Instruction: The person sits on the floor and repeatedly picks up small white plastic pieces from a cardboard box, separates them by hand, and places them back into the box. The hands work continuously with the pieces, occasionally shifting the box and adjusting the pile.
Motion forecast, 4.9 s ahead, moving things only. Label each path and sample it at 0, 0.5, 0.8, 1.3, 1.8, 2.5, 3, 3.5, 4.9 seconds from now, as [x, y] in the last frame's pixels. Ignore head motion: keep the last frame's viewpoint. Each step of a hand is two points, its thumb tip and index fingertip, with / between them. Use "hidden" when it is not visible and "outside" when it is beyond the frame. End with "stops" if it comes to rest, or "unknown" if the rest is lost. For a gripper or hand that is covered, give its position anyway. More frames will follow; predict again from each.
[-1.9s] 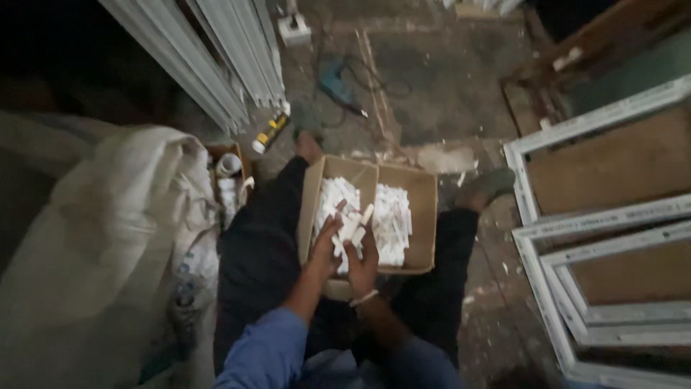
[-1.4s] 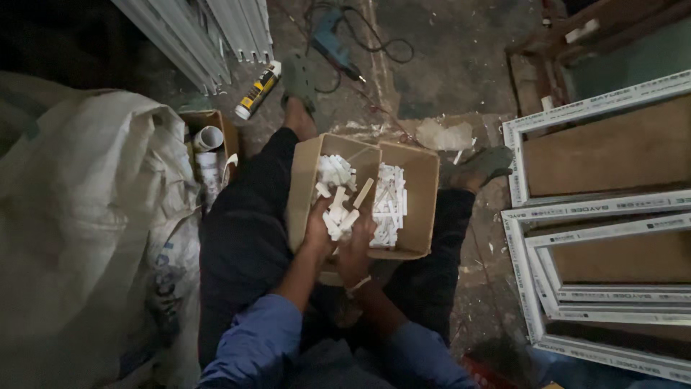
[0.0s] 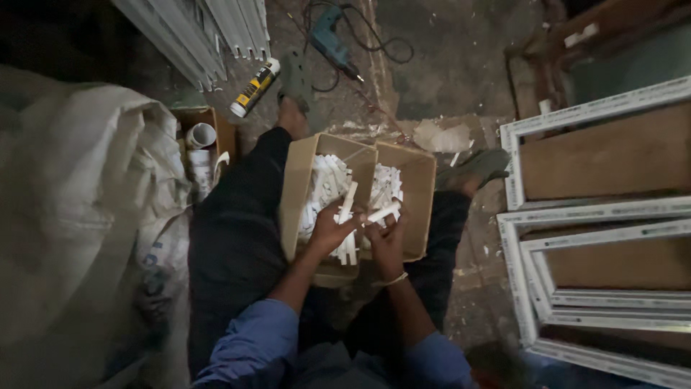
handful of white plastic pieces: [345, 229] [342, 228] [340, 226] [322, 212] [335, 224] [349, 242] [347, 219] [344, 223] [334, 243]
white plastic strip: [383, 212] [373, 220] [364, 223] [384, 205] hidden hidden hidden hidden hidden
white plastic strip: hidden hidden hidden [347, 204] [363, 221] [374, 210] [374, 205] [370, 212] hidden
left hand: [368, 214]/[363, 206] [357, 206]/[352, 197] [362, 214]/[357, 199] [338, 190]/[326, 183] [351, 207]/[348, 200] [368, 233]/[372, 223] [366, 201]/[365, 193] [367, 214]/[366, 189] [350, 228]/[353, 225]
right hand: [371, 223]/[391, 201] [372, 217]/[374, 212] [366, 221]/[369, 215] [398, 202]/[395, 207] [379, 226]/[384, 222] [385, 210]/[387, 199] [382, 218]/[386, 214] [376, 218]/[377, 224] [362, 237]/[363, 235]

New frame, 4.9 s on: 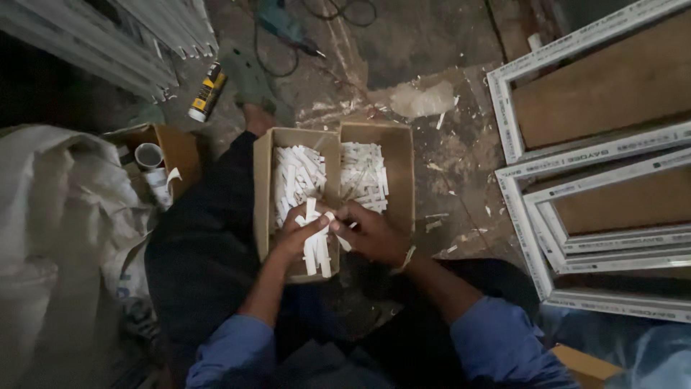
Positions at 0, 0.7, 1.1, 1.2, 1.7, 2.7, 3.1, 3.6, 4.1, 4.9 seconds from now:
handful of white plastic pieces: [314, 236] [318, 230] [307, 221] [307, 218] [308, 219] [312, 217] [315, 225] stops
left hand: [327, 218]/[332, 213] [331, 213]/[332, 202] [313, 198]/[311, 194] [314, 198]/[310, 192] [315, 202]/[314, 194] [320, 202]/[318, 194] [330, 210]/[325, 203] [328, 214]/[327, 203] [328, 215]/[329, 201] [327, 213]/[323, 203]
right hand: [337, 227]/[340, 223] [346, 210]/[347, 207] [348, 209]/[342, 208] [350, 206]/[340, 206] [353, 203]/[348, 206] [353, 199]/[336, 202] [342, 208]/[338, 201] [339, 209]/[330, 203] [338, 208]/[328, 204] [390, 167]/[390, 162]

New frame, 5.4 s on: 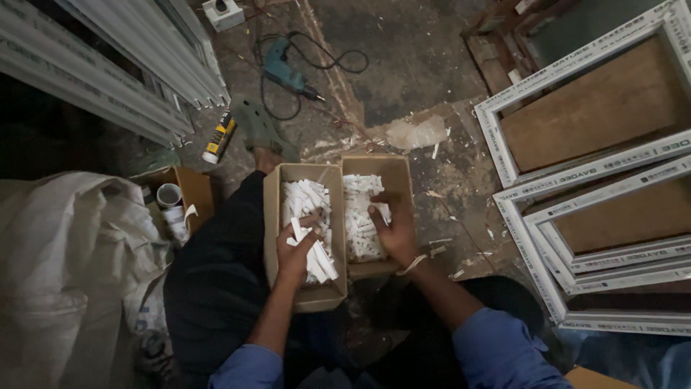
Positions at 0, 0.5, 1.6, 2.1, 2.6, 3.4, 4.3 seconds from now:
white plastic strip: hidden hidden [334, 251] [342, 232] [344, 229] [344, 227] [347, 231]
left hand: [318, 233]/[316, 222] [328, 235]/[325, 227] [327, 231]/[323, 223] [337, 240]/[329, 223] [344, 252]/[342, 225] [341, 245]/[337, 222] [342, 244]/[336, 224]
right hand: [369, 210]/[372, 202] [332, 258]/[330, 247] [338, 243]/[339, 241] [346, 232]/[350, 229] [354, 223]/[355, 210] [352, 222]/[354, 214] [351, 221]/[358, 215]

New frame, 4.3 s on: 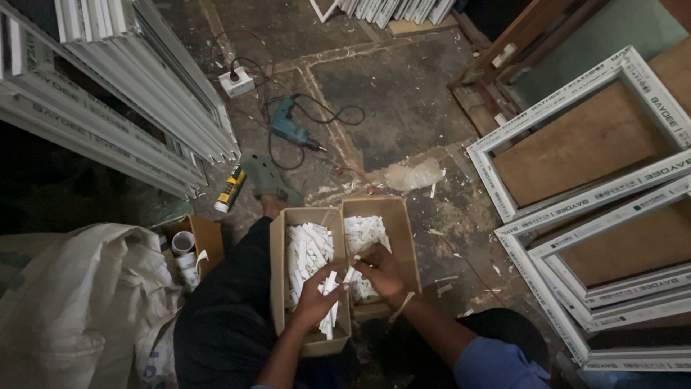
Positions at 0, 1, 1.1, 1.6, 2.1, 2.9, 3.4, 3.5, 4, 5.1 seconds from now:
handful of white plastic pieces: [328, 300] [312, 290] [314, 291] [326, 310] [324, 305] [322, 300] [322, 299] [321, 297] [323, 297] [320, 302]
white plastic strip: [351, 272] [337, 269] [339, 272] [355, 294] [353, 283] hidden hidden hidden hidden hidden
left hand: [347, 285]/[341, 265] [321, 274]/[314, 268] [325, 276]/[318, 270] [341, 296]/[341, 287] [338, 285]/[337, 276] [322, 273]/[327, 265] [326, 275]/[328, 261] [325, 274]/[327, 259] [323, 271]/[324, 259] [315, 273]/[325, 256]
right hand: [354, 261]/[361, 256] [378, 246]/[375, 241] [375, 246]/[373, 241] [379, 253]/[373, 247] [369, 255]/[365, 246] [337, 314]/[330, 297] [360, 265]/[354, 257] [363, 261]/[357, 253] [337, 305]/[333, 284] [330, 324]/[325, 288]

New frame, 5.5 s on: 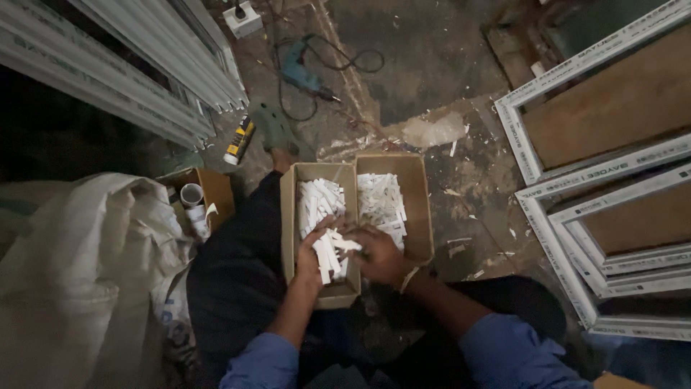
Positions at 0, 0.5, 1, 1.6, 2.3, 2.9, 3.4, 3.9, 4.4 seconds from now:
white plastic strip: [347, 244] [351, 225] [350, 221] [350, 226] [348, 243] [355, 231] [353, 233] [363, 248] [329, 226]
left hand: [321, 231]/[333, 214] [315, 224]/[314, 209] [327, 214]/[305, 197] [342, 223]/[338, 206] [345, 226]/[341, 221] [369, 258]/[343, 204] [365, 257]/[331, 200] [365, 272]/[357, 218] [350, 246]/[323, 202]
right hand: [350, 253]/[344, 235] [362, 231]/[360, 219] [364, 226]/[370, 216] [363, 230]/[365, 221] [358, 249]/[355, 234] [365, 242]/[365, 234] [362, 241]/[363, 235] [367, 235]/[363, 225] [382, 220]/[386, 223]

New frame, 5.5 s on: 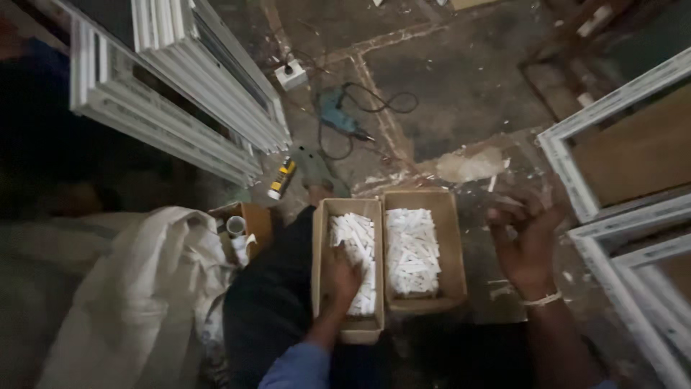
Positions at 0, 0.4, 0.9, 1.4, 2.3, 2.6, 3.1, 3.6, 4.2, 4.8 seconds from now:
white plastic strip: hidden hidden [345, 237] [375, 244] [372, 246] [380, 260] [386, 261] [387, 258] [423, 233] [402, 260]
left hand: [361, 261]/[340, 237] [352, 242]/[341, 210] [359, 238]/[345, 210] [375, 266]/[375, 231] [376, 261]/[373, 234] [384, 305]/[378, 227] [389, 303]/[380, 225] [398, 298]/[378, 223] [383, 299]/[359, 223] [402, 301]/[379, 223]
right hand: [492, 217]/[522, 191] [453, 233]/[499, 199] [412, 222]/[422, 204] [375, 254]/[379, 249] [380, 254]/[382, 257] [388, 249]/[385, 251] [389, 257]/[380, 256] [389, 259]/[386, 264] [430, 232]/[414, 235] [405, 255]/[401, 234]

